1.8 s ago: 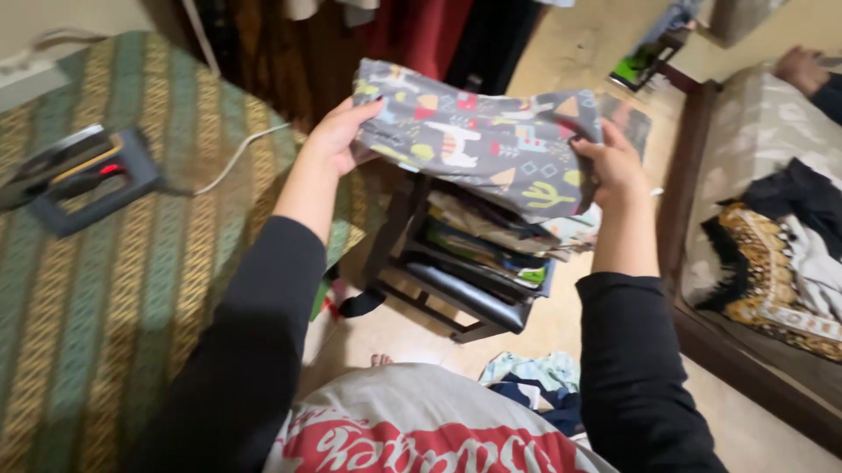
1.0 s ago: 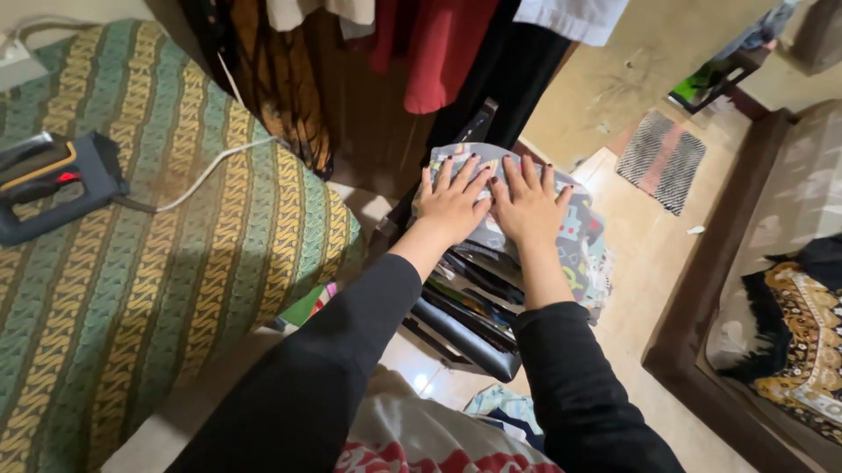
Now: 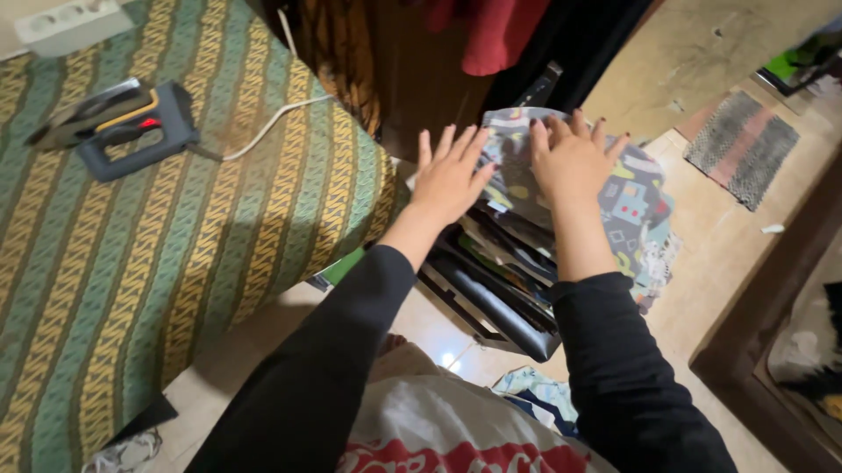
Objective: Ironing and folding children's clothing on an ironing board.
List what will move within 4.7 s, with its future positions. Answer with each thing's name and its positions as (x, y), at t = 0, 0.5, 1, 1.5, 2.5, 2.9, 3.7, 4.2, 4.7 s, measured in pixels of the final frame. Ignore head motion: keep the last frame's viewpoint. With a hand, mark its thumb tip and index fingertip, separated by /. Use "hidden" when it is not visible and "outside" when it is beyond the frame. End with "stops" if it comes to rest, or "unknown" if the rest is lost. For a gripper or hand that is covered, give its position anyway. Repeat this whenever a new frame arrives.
grey llama-print garment: (579, 184) (524, 184) hidden hidden hidden hidden hidden hidden hidden
left hand: (492, 169)/(487, 130) (210, 227)/(169, 191) outside outside outside outside outside outside outside
right hand: (538, 126)/(551, 117) (233, 212)/(245, 193) outside outside outside outside outside outside outside

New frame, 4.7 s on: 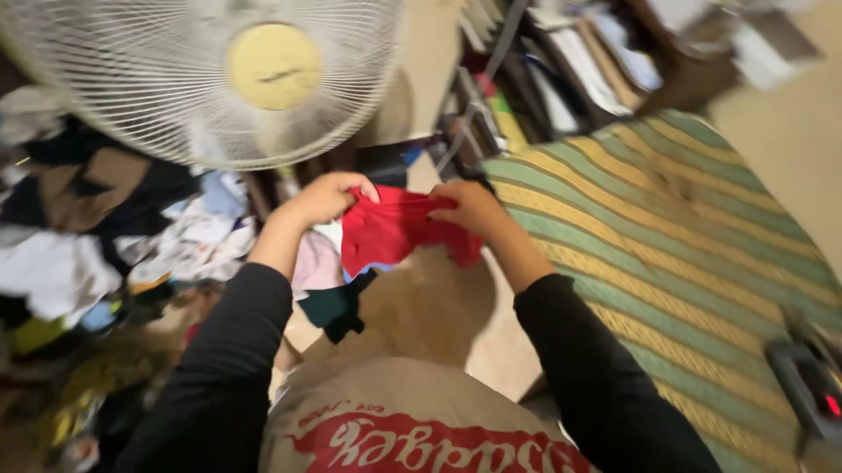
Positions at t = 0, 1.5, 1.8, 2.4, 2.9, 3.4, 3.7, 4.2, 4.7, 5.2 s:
red shorts with blue trim: (401, 226) (690, 159) (815, 67) (649, 153) (640, 166) (621, 168) (619, 192) (648, 185) (647, 163) (621, 186)
grey-blue electric iron: (809, 381) (809, 381) (809, 381) (809, 381) (809, 381) (809, 381) (809, 381) (809, 381) (797, 260) (681, 203)
left hand: (351, 204)/(373, 202) (666, 80)/(688, 60) outside (554, 201)/(566, 182) (546, 204)/(541, 199) (657, 185)/(659, 177) (677, 168)/(693, 156) (739, 162)/(748, 166) (604, 220)/(633, 198) (622, 163)/(634, 151)
right hand: (432, 218)/(433, 201) (818, 198)/(810, 187) outside (634, 247)/(645, 228) (640, 268)/(645, 255) (621, 265)/(630, 253) (618, 269)/(632, 258) (639, 270)/(655, 260) (713, 267)/(738, 259) (684, 187)/(700, 207)

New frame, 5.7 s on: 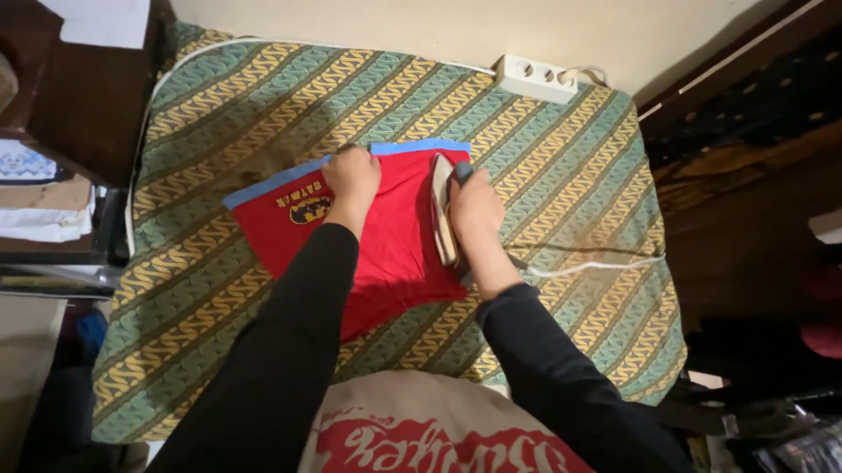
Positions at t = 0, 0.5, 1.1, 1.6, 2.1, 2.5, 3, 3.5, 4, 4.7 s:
red shorts with blue trim: (371, 236) (363, 255) (341, 246) (341, 260) (341, 260) (339, 270) (355, 257) (407, 236) (421, 206) (398, 283)
grey-blue electric iron: (454, 217) (438, 216) (358, 277) (324, 319) (318, 319) (429, 279) (525, 256) (525, 256) (536, 220) (395, 233)
left hand: (378, 161)/(366, 164) (287, 191)/(256, 172) (244, 230)/(238, 239) (200, 279)/(200, 279) (185, 279)/(182, 278) (260, 257)/(234, 259) (260, 240)/(250, 241) (382, 155)/(378, 152) (464, 233)/(462, 204) (403, 329)/(409, 317)
right hand: (456, 177)/(477, 186) (433, 169)/(458, 170) (344, 253)/(355, 222) (312, 322)/(319, 290) (299, 312)/(306, 283) (417, 260)/(442, 235) (322, 369)/(335, 322) (430, 276)/(432, 272) (509, 227)/(536, 209) (381, 218)/(407, 201)

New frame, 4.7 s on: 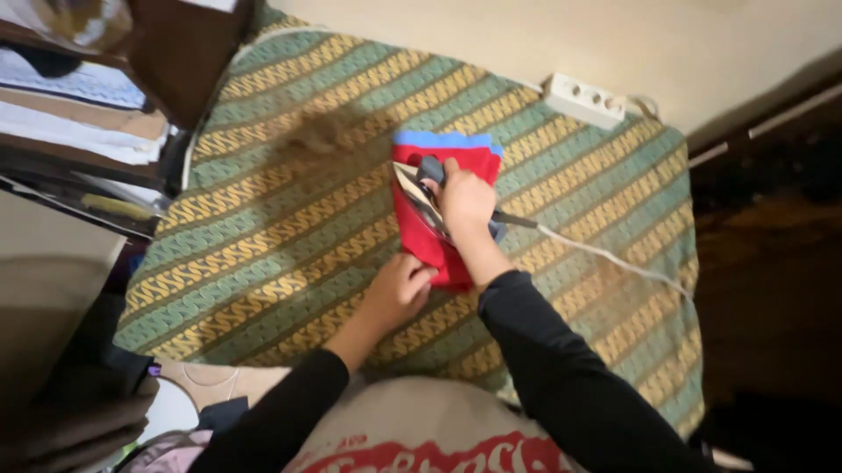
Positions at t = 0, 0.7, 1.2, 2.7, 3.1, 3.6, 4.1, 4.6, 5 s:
red shorts with blue trim: (441, 210) (428, 224) (428, 224) (542, 111) (433, 202) (428, 216) (440, 218) stops
grey-blue electric iron: (434, 200) (437, 180) (445, 241) (588, 228) (601, 228) (459, 215) (367, 223) (435, 201) (498, 200)
left hand: (427, 284)/(435, 271) (418, 272)/(420, 266) (335, 197)/(329, 185) (558, 56)/(568, 51) (371, 165)/(378, 165) (369, 194)/(356, 188) (310, 149)/(304, 149) (362, 175)/(359, 165) (449, 229)/(446, 195)
right hand: (423, 184)/(451, 173) (430, 167)/(452, 154) (436, 229)/(463, 220) (588, 202)/(614, 209) (601, 196)/(627, 200) (446, 209)/(469, 190) (358, 209)/(385, 194) (431, 174)/(458, 170) (500, 181)/(524, 189)

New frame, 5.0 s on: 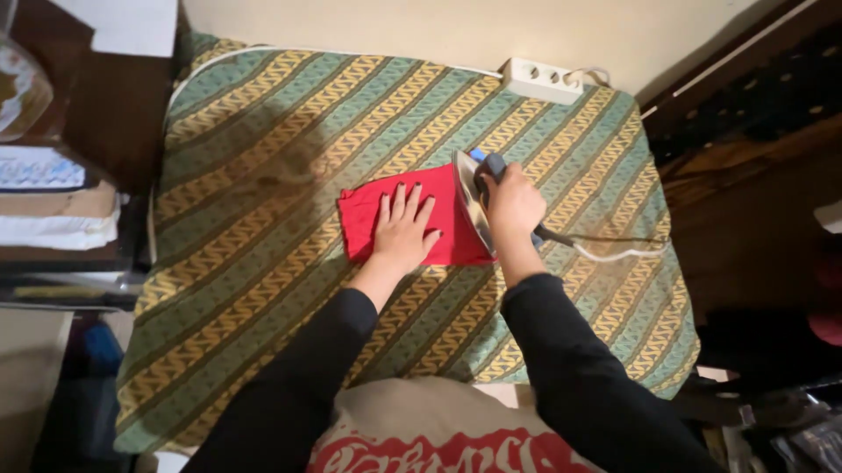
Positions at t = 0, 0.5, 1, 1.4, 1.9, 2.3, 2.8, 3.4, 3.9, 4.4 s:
red shorts with blue trim: (428, 217) (428, 217) (386, 218) (417, 218) (593, 250) (738, 323) outside (833, 379) (837, 383) outside
grey-blue electric iron: (487, 200) (545, 189) (566, 165) stops
left hand: (437, 233)/(429, 197) (417, 223)/(402, 192) (328, 220)/(321, 217) (346, 209)/(346, 207) (511, 203)/(511, 203) (646, 246)/(644, 248) (792, 314)/(788, 268) (823, 372)/outside outside outside
right hand: (483, 175)/(509, 181) (542, 167)/(567, 170) (445, 221)/(479, 206) (492, 221)/(504, 211) (694, 290)/(708, 287) outside outside (837, 362)/outside outside outside

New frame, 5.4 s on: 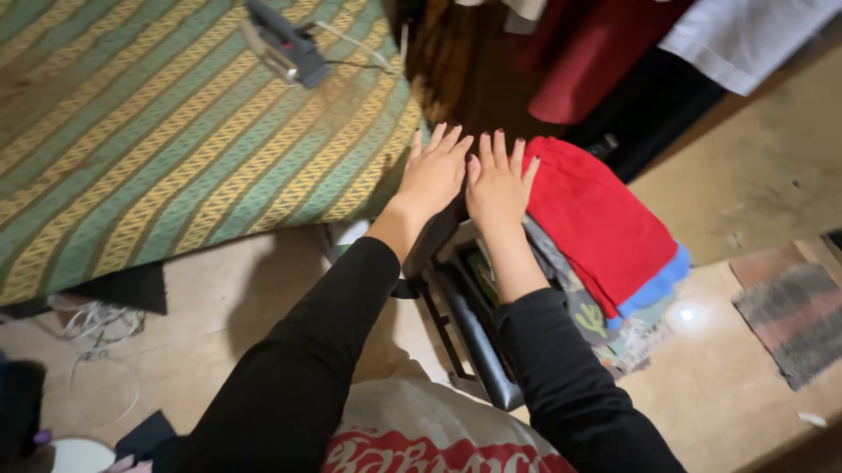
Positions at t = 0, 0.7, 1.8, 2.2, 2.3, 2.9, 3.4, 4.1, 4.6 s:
grey-blue electric iron: (283, 46) (283, 46) (294, 64) (301, 64) (291, 73) (306, 107) hidden hidden hidden
left hand: (460, 163)/(468, 137) (281, 151)/(270, 122) (266, 109)/(255, 81) (256, 123)/(232, 100) (255, 132)/(227, 115) (146, 229)/(133, 220) (87, 472)/outside outside outside
right hand: (473, 160)/(487, 133) (290, 151)/(288, 116) (310, 59)/(311, 44) (294, 100)/(283, 82) (285, 117)/(270, 95) (145, 223)/(134, 217) (72, 471)/outside outside outside

